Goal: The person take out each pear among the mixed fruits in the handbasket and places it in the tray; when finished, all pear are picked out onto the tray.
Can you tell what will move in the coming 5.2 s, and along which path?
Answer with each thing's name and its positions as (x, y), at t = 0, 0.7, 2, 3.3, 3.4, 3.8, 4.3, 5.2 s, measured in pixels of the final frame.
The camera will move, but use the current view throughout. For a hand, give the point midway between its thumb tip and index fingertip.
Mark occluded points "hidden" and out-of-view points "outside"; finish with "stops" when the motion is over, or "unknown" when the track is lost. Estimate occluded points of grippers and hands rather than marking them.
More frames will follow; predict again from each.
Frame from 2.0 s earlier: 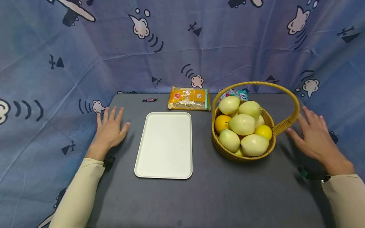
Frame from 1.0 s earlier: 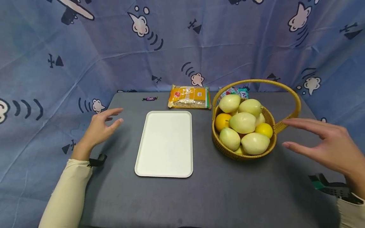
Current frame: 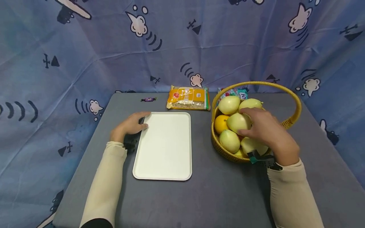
pale green pear: (240, 123) (242, 123) (163, 108) (153, 117) stops
right hand: (244, 122) (244, 122) (168, 107) (160, 116) (160, 117) (163, 119) (184, 138) (258, 143)

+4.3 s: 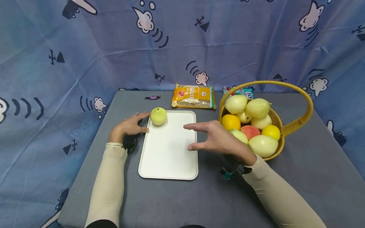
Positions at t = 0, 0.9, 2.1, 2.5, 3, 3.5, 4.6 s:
pale green pear: (263, 146) (263, 146) (261, 145) (261, 145) (244, 135) (207, 123) (178, 113)
right hand: (192, 138) (267, 143) (265, 144) (264, 143) (248, 133) (212, 121) (182, 111)

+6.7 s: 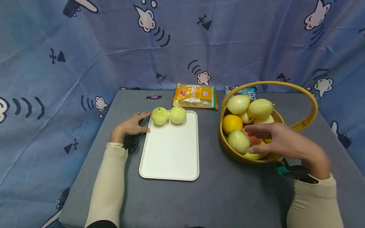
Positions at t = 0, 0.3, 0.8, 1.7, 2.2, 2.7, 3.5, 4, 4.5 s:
pale green pear: (239, 142) (238, 141) (237, 141) (239, 139) (229, 128) (189, 122) (158, 125) (157, 131) (156, 131)
right hand: (251, 138) (245, 140) (240, 141) (243, 137) (234, 127) (194, 120) (164, 124) (163, 130) (162, 130)

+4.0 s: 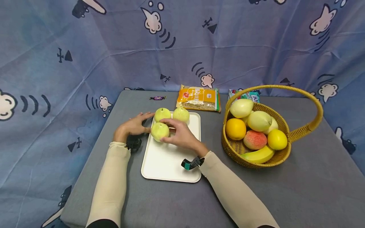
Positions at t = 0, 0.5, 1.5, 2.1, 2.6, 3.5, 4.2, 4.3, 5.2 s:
pale green pear: (260, 121) (260, 121) (260, 121) (260, 121) (260, 121) (265, 119) (241, 122) (233, 122) (190, 120)
right hand: (167, 131) (165, 131) (242, 124) (267, 118) (262, 120) (269, 118) (246, 121) (238, 121) (195, 119)

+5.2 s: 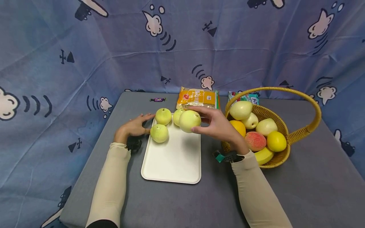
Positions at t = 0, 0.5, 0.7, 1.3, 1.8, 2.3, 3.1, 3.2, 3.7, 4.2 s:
pale green pear: (190, 121) (181, 127) (179, 130) (177, 133) stops
right hand: (195, 120) (187, 126) (185, 128) (182, 131) (188, 131) (241, 121) (257, 111) (255, 110) (246, 106) (246, 108)

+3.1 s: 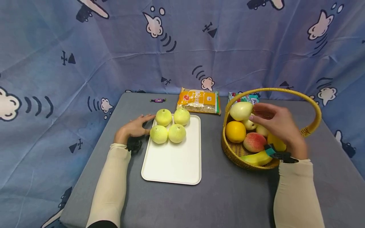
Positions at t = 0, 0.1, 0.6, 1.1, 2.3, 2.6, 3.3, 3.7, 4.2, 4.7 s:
pale green pear: (241, 111) (241, 111) (239, 112) (240, 112) (217, 133) (193, 138) (160, 150) (157, 151) stops
right hand: (257, 111) (255, 111) (246, 107) (246, 108) (222, 132) (198, 137) (166, 149) (162, 151) (167, 150) (223, 137)

